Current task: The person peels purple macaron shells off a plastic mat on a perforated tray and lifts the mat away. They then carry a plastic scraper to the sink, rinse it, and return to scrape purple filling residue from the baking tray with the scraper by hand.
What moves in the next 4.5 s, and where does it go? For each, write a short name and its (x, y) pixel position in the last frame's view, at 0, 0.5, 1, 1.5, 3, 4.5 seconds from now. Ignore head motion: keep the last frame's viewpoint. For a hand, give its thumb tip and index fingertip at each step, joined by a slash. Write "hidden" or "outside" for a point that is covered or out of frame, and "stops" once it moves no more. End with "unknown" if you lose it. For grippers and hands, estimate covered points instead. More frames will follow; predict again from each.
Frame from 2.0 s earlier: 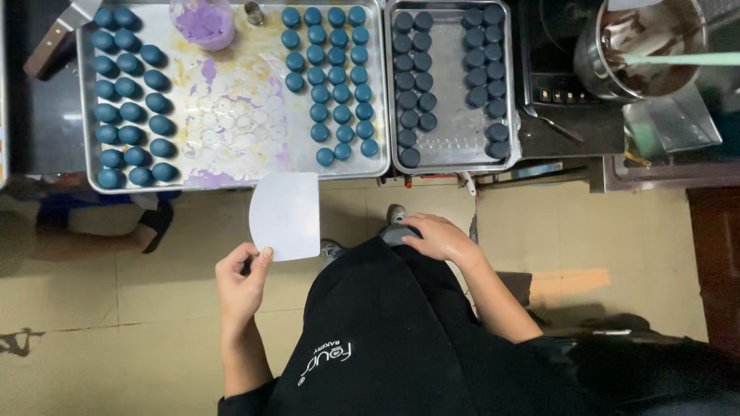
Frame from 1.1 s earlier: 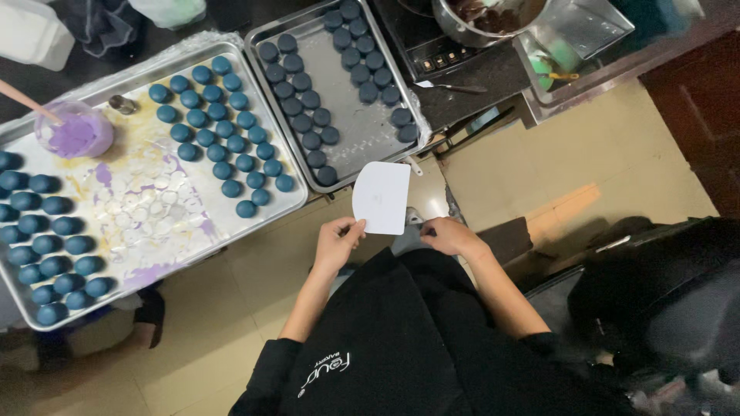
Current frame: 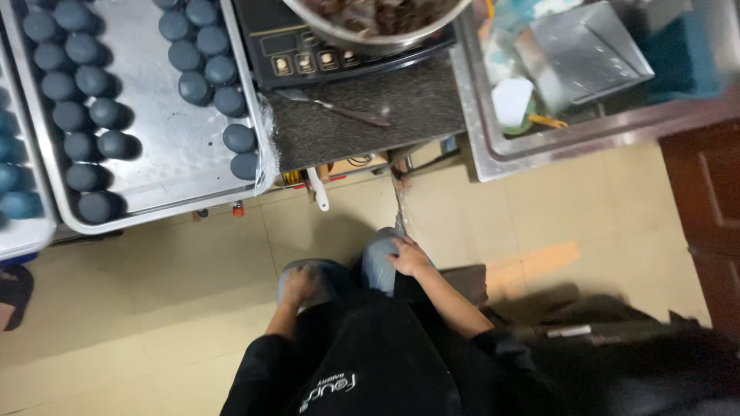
left hand: (331, 271)/(318, 256) (284, 242)/(266, 238) (271, 244)/(269, 241) (263, 256)/(258, 253) (243, 279)/(239, 281) outside
right hand: (383, 255)/(392, 235) (328, 218)/(341, 191) (333, 208)/(336, 208) (312, 208)/(309, 208) (292, 122)/(290, 111) outside

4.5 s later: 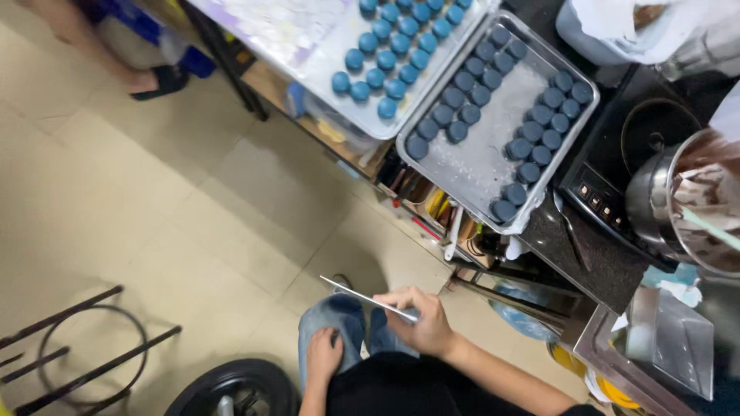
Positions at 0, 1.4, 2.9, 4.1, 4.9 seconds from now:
large white trapezoid plastic scraper: (369, 299) outside outside outside outside
left hand: (338, 336)/(336, 329) outside outside outside outside
right hand: (386, 310)/(389, 303) outside outside outside outside

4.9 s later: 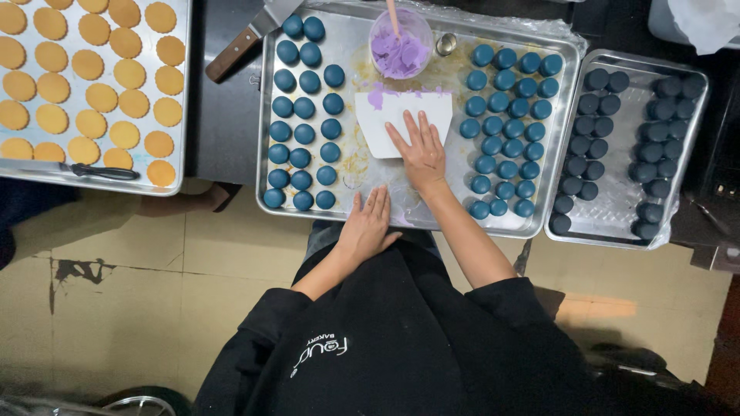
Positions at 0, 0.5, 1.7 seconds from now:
large white trapezoid plastic scraper: (404, 122) (402, 110) (456, 70)
left hand: (397, 236)/(384, 194) (394, 234)/(385, 198) (370, 233)/(367, 219)
right hand: (408, 144)/(388, 124) (415, 138)/(396, 112) (458, 100)/(463, 88)

